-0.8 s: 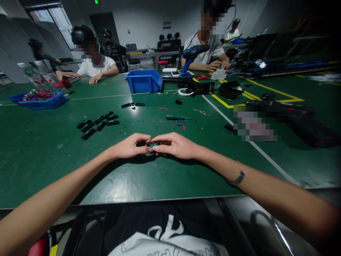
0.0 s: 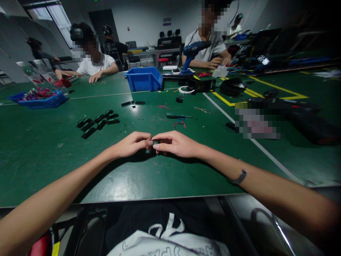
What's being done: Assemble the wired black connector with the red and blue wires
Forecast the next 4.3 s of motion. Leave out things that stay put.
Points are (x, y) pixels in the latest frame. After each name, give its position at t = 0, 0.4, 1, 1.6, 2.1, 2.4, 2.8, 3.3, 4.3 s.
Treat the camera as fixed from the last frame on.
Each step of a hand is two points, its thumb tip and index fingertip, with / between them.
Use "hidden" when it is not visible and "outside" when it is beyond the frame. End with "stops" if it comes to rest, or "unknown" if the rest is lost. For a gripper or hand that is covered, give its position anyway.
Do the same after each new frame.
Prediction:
right hand: (153, 148)/(149, 148) (154, 147)/(151, 149) (155, 140)/(152, 149) (155, 138)/(155, 148) (154, 146)/(152, 148) stops

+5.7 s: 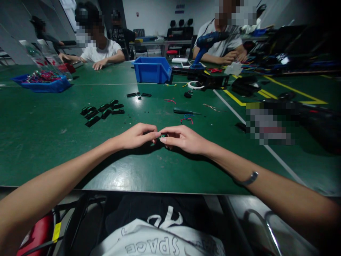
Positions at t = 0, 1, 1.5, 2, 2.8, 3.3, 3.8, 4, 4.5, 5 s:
right hand: (161, 141)/(156, 141) (159, 142)/(157, 140) (160, 141)/(157, 136) (162, 136)/(158, 136) (162, 135)/(159, 135) stops

